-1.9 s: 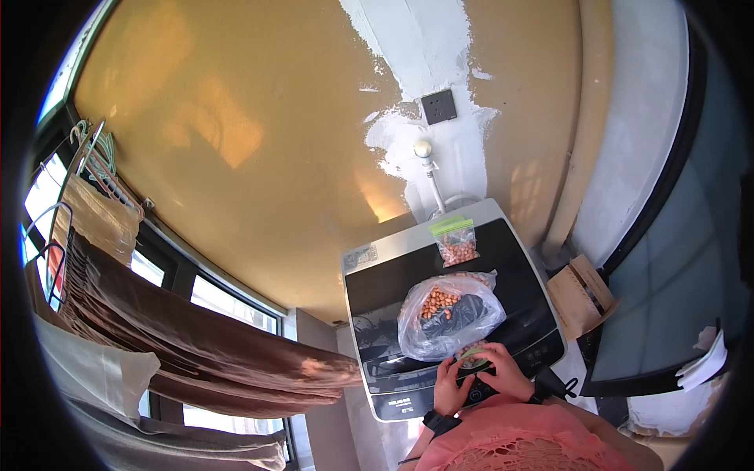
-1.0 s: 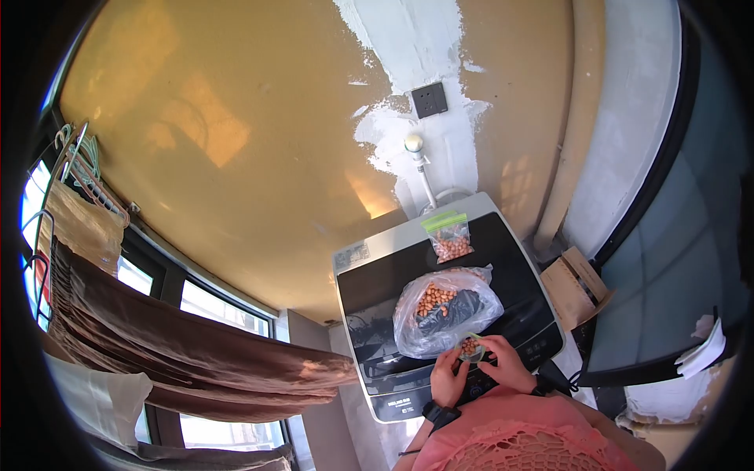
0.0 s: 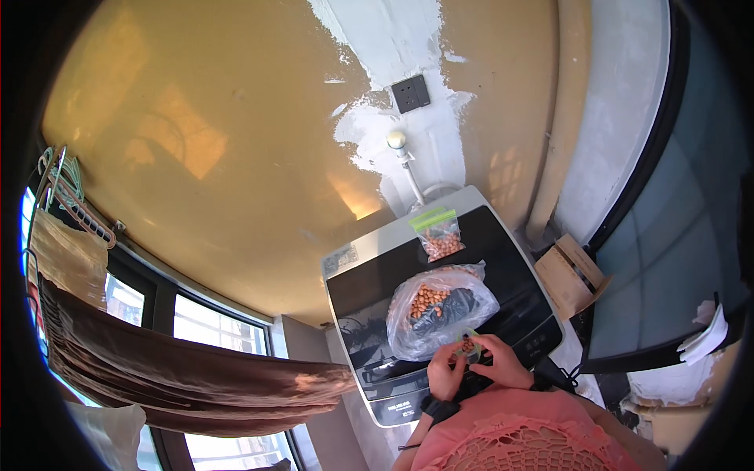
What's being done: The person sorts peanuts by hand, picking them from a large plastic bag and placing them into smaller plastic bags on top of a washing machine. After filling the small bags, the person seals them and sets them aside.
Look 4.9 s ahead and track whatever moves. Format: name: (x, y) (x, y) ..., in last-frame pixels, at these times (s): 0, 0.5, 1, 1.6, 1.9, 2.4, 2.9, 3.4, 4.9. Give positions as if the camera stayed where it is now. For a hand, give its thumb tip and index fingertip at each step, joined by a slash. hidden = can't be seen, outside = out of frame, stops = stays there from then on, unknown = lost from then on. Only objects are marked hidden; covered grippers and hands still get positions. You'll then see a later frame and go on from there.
left hand: (463, 356)/(461, 343) (458, 359)/(458, 351) (433, 341)/(431, 332) (440, 318)/(440, 311) (439, 317)/(439, 312) (465, 348)/(464, 342) (472, 350)/(469, 342) (471, 350)/(466, 342) (460, 351)/(459, 342)

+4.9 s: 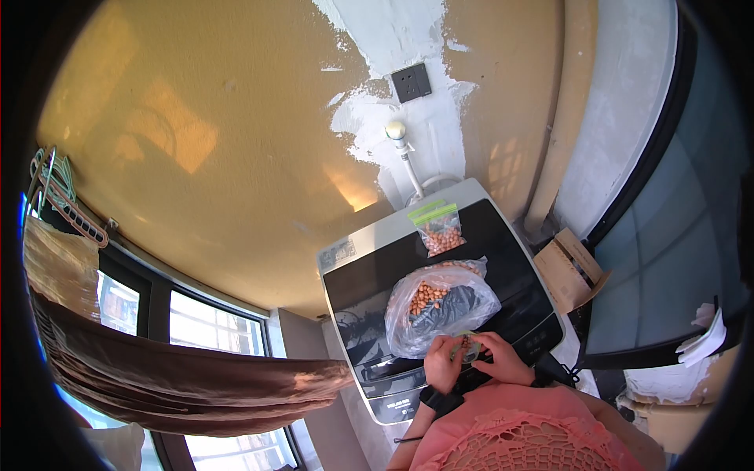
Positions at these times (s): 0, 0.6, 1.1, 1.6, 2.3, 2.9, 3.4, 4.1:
left hand: (461, 349)/(460, 340) (455, 352)/(460, 339) (454, 344)/(454, 336) (409, 335)/(377, 327) (400, 312)/(392, 307) (441, 335)/(440, 324) (431, 337)/(431, 329) (431, 325)/(427, 323)

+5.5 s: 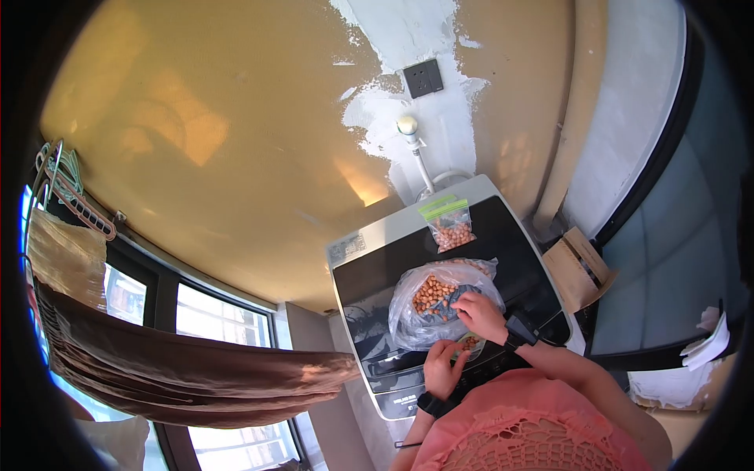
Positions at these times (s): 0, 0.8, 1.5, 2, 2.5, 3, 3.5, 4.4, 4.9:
left hand: (468, 353)/(461, 346) (462, 353)/(461, 345) (458, 352)/(460, 342) (452, 340)/(451, 333) (445, 318)/(440, 314) (447, 319)/(444, 316) (470, 352)/(467, 345) (465, 352)/(465, 343) (466, 357)/(466, 349)
right hand: (460, 313)/(455, 307) (456, 327)/(459, 320) (471, 357)/(471, 352) (477, 352)/(475, 345) (479, 354)/(476, 346) (478, 354)/(476, 345) (479, 353)/(474, 339) (478, 354)/(474, 340) (479, 328)/(476, 319)

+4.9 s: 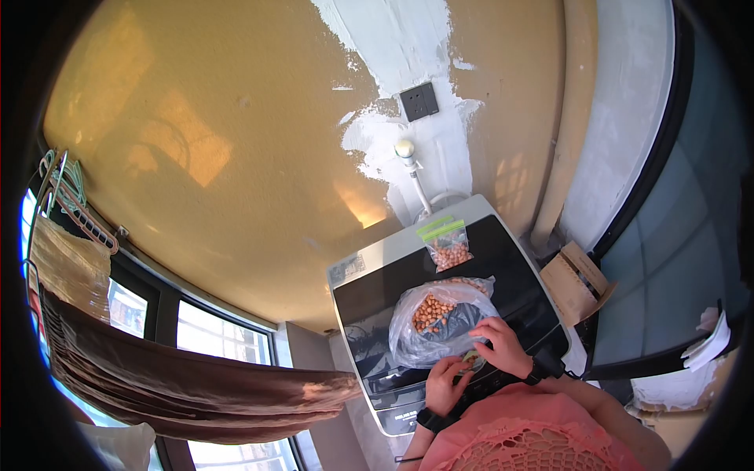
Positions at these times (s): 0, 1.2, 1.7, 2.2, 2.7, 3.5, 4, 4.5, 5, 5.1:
right hand: (477, 344)/(474, 335) (456, 331)/(450, 330) (469, 349)/(463, 348) (479, 370)/(475, 366) (479, 370)/(478, 365) (481, 368)/(480, 359) stops

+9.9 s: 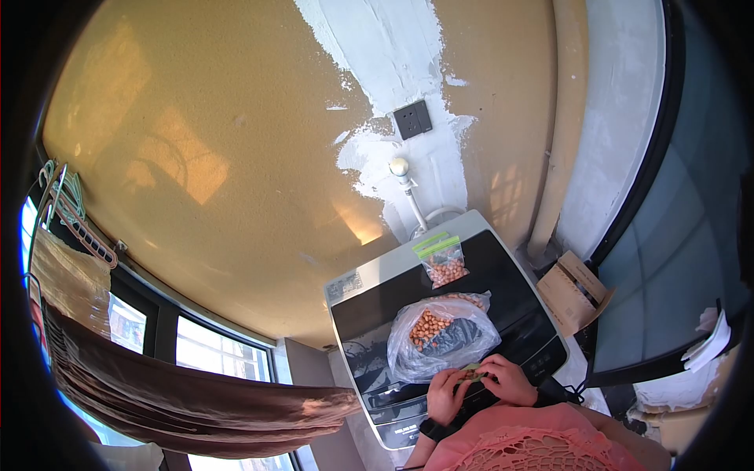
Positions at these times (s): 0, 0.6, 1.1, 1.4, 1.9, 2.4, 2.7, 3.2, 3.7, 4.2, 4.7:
left hand: (468, 382)/(464, 373) (468, 383)/(465, 375) (468, 387)/(466, 379) (468, 385)/(467, 377) (467, 385)/(466, 378) (468, 386)/(465, 379) (463, 383)/(461, 376) (459, 387)/(464, 377) stops
right hand: (483, 381)/(480, 372) (475, 359)/(472, 354) (457, 349)/(451, 342) (448, 348)/(443, 342) (439, 349)/(431, 341) (445, 344)/(443, 344) (453, 357)/(449, 354) (473, 380)/(472, 378) (476, 386)/(478, 378) (481, 382)/(483, 377) (480, 382)/(481, 377)

